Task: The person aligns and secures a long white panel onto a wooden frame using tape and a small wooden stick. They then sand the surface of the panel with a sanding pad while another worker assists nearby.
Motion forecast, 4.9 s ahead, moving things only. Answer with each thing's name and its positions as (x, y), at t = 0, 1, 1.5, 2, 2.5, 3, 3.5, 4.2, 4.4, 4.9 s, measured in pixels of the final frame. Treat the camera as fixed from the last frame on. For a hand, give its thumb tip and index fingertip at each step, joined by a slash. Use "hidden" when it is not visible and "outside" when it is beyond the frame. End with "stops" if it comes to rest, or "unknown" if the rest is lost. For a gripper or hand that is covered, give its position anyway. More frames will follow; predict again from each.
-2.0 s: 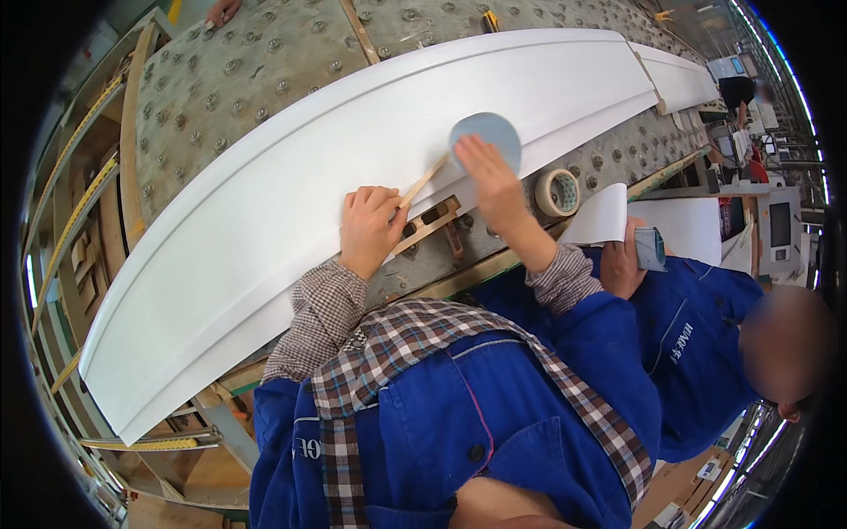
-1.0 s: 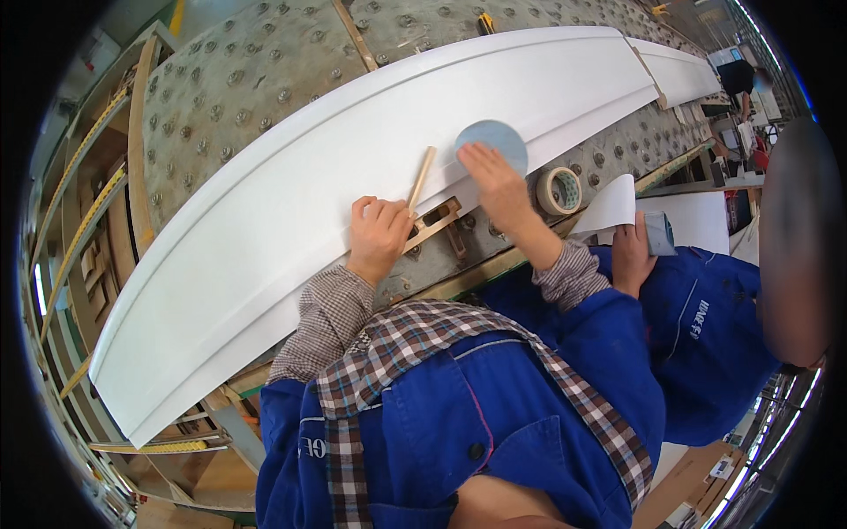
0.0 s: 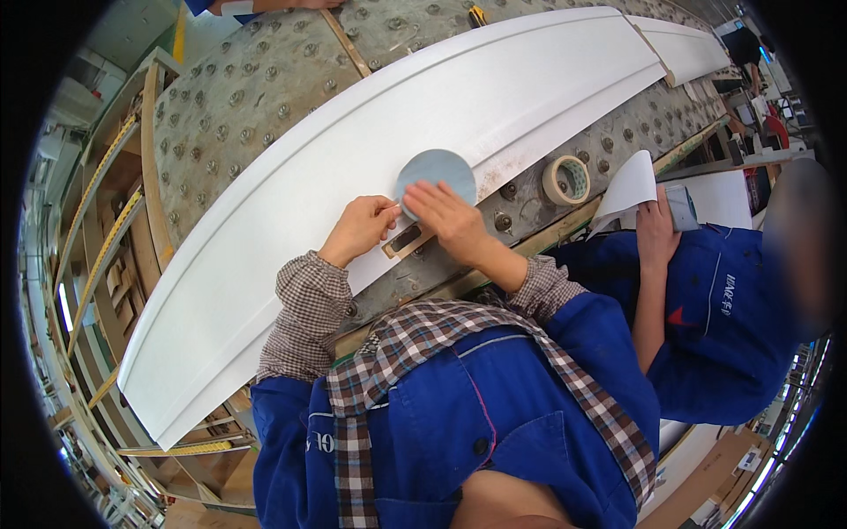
round blue-grey sanding disc: (437, 185) (494, 141) (438, 177) (490, 152) (467, 168) (470, 161) (470, 161) (443, 181) (479, 155) (465, 163)
thin wooden stick: (400, 205) (420, 187) (401, 209) (427, 195) (422, 199) (422, 193) (422, 193) (407, 204) (420, 197) (425, 197)
left hand: (398, 210)/(398, 218) (405, 205)/(402, 198) (410, 206)/(404, 201) (412, 209)/(407, 203) (412, 208)/(408, 203) (413, 205)/(408, 201) (414, 206)/(410, 202) (412, 205)/(407, 202) (413, 205)/(408, 203) (409, 214)/(416, 198)
right hand: (436, 212)/(417, 190) (466, 171)/(450, 146) (439, 208)/(415, 188) (478, 180)/(460, 154) (450, 201)/(439, 174) (456, 196)/(442, 171) (455, 198)/(442, 171) (446, 208)/(429, 182) (464, 189)/(448, 162) (467, 197)/(445, 169)

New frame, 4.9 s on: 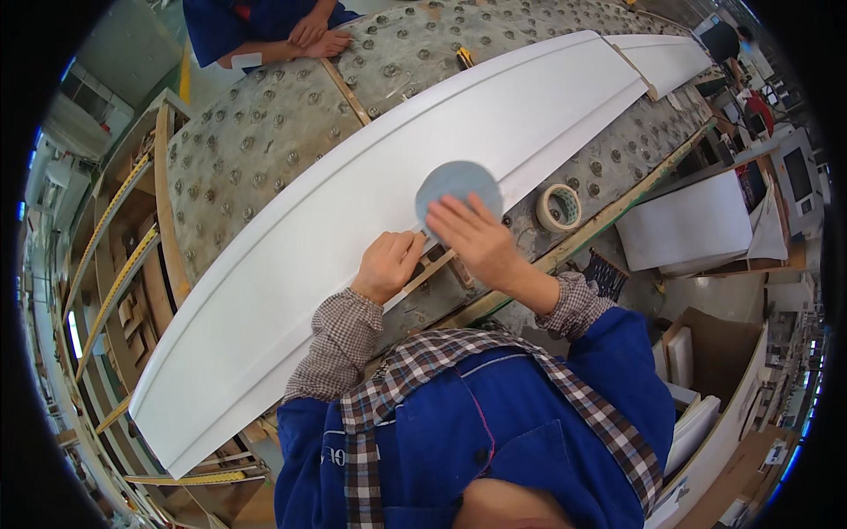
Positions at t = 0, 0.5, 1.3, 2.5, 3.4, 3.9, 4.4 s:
round blue-grey sanding disc: (459, 200) (534, 163) (579, 131) (564, 135) stops
thin wooden stick: (426, 234) (419, 226) (414, 235) (412, 286) (381, 282) (380, 276) (387, 280)
left hand: (412, 251)/(418, 236) (406, 252)/(400, 247) (384, 254)/(390, 255) (388, 292)/(396, 277) (360, 269)/(381, 277) (416, 290)/(410, 273) (316, 275)/(336, 272)
right hand: (465, 231)/(442, 207) (511, 187)/(497, 164) (566, 141)/(573, 118) (434, 298)/(429, 286) (425, 302)/(413, 289) (427, 292)/(420, 296) (431, 296)/(427, 301)

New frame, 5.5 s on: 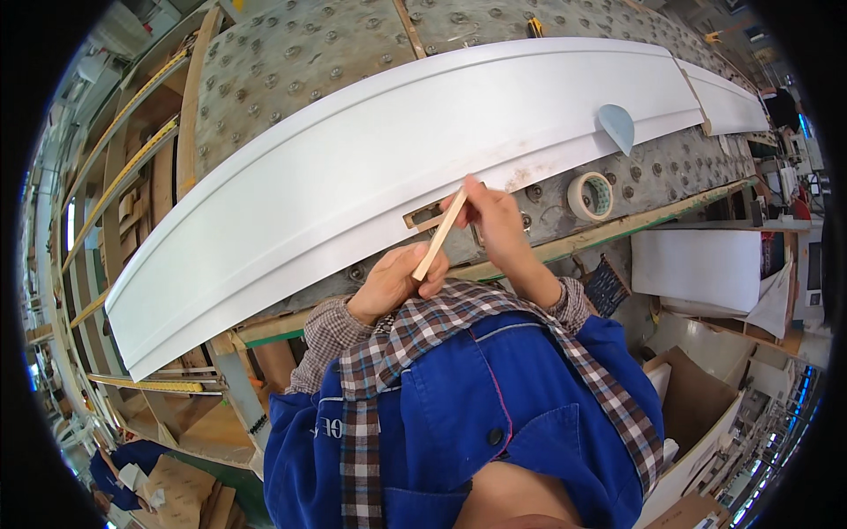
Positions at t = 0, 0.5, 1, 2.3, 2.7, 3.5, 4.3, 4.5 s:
thin wooden stick: (443, 229) (406, 236) (401, 207) (418, 210) (425, 216) (438, 204) (404, 223) (415, 234)
left hand: (418, 238)/(426, 274) (374, 225)/(379, 255) (442, 253)/(432, 203) (406, 226)/(404, 210) (416, 226)/(415, 212) (414, 225)/(414, 209) (391, 238)/(388, 224) (401, 249)/(401, 234)
right hand: (470, 183)/(450, 194) (440, 221)/(430, 215) (455, 210)/(447, 193) (458, 222)/(451, 191) (449, 232)/(435, 208) (422, 263)/(404, 223) (522, 308)/(514, 307) (519, 280)/(527, 271)

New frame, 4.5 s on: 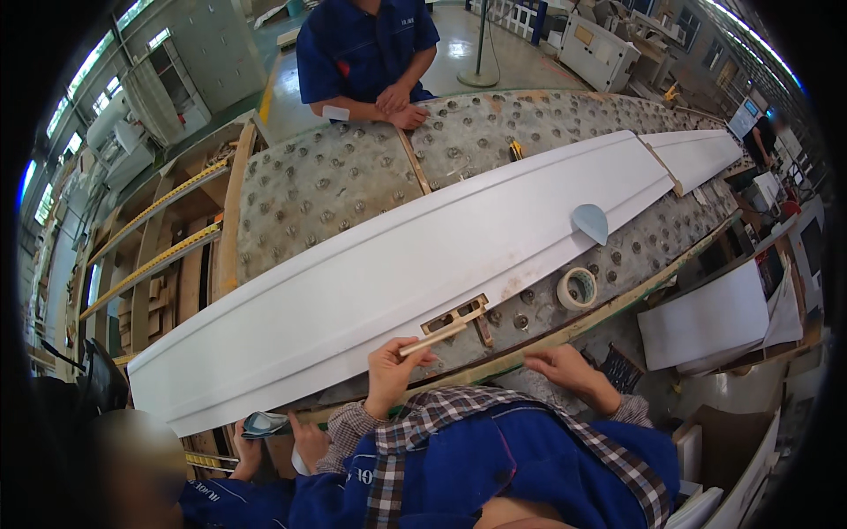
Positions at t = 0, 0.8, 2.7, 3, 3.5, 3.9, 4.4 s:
thin wooden stick: (433, 339) (480, 318) (464, 331) (445, 303) stops
left hand: (421, 351)/(421, 340) (491, 340)/(474, 313) (454, 331)/(461, 326) (436, 304)/(448, 311) stops
right hand: (525, 371)/(532, 364) (475, 357)/(460, 357) (484, 320)/(476, 325) (458, 300)/(453, 310) (454, 295)/(454, 309) stops

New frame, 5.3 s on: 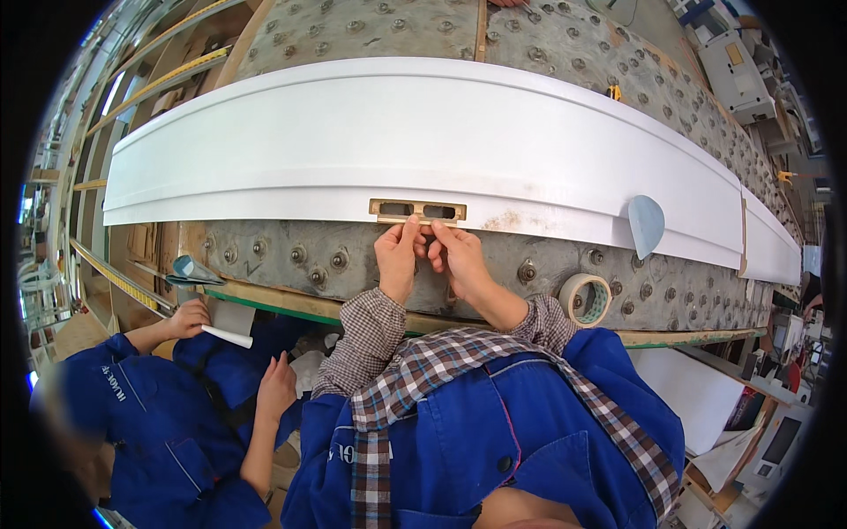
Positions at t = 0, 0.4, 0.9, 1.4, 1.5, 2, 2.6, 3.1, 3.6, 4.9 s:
thin wooden stick: (418, 222) (419, 221) (418, 213) (418, 213) (418, 213) (418, 213) (418, 203) (409, 206) (415, 214) (403, 221)
left hand: (411, 216)/(422, 232) (416, 216)/(428, 229) (411, 256)/(405, 247) (419, 275)/(416, 269) (417, 276)/(414, 269) (420, 270)/(416, 262) (421, 269)/(418, 262) (413, 270)/(409, 264) (413, 271)/(411, 266) (409, 278)/(405, 283)
right hand: (437, 220)/(423, 235) (440, 217)/(426, 235) (428, 260)/(414, 229) (423, 245)/(403, 209) (422, 246)/(401, 209) (420, 243)/(403, 208) (446, 214)/(446, 193) (436, 213)/(438, 205) (451, 208)/(454, 199) (431, 245)/(434, 231)

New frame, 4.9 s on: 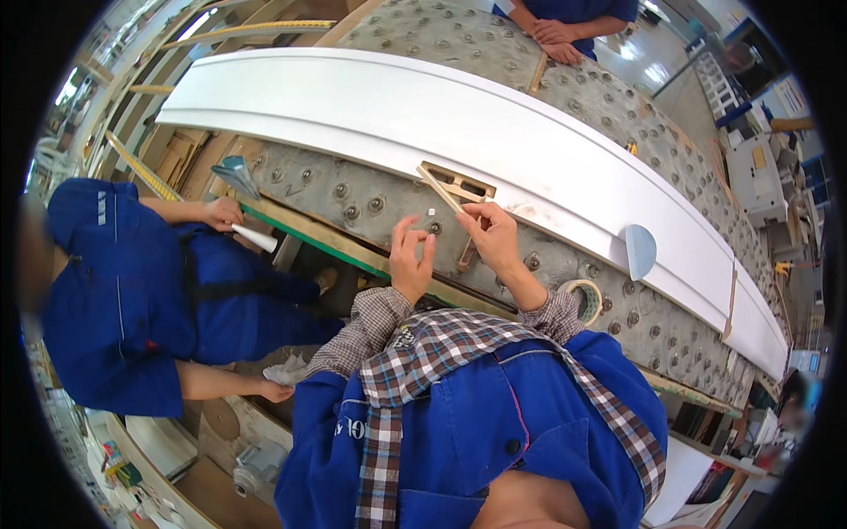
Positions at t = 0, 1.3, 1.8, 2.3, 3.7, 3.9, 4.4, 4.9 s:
round blue-grey sanding disc: (639, 251) (639, 251) (639, 251) (639, 251) (635, 251) (640, 235) (417, 244) (419, 234)
thin wooden stick: (442, 192) (404, 249) (398, 250) (415, 247) (406, 248) (407, 249) hidden hidden
left hand: (433, 239)/(426, 245) (397, 241)/(407, 241) (387, 239)/(397, 239) (378, 248)/(382, 240) (398, 260)/(407, 266) (402, 263)/(409, 265) (393, 258)/(400, 270) (392, 254)/(403, 267)
right hand: (460, 217)/(465, 209) (429, 265)/(425, 247) (424, 272)/(414, 245) (444, 252)/(442, 240) (620, 249)/(637, 233) (621, 239)/(626, 219) (413, 269)/(394, 248) (412, 256)/(397, 231)

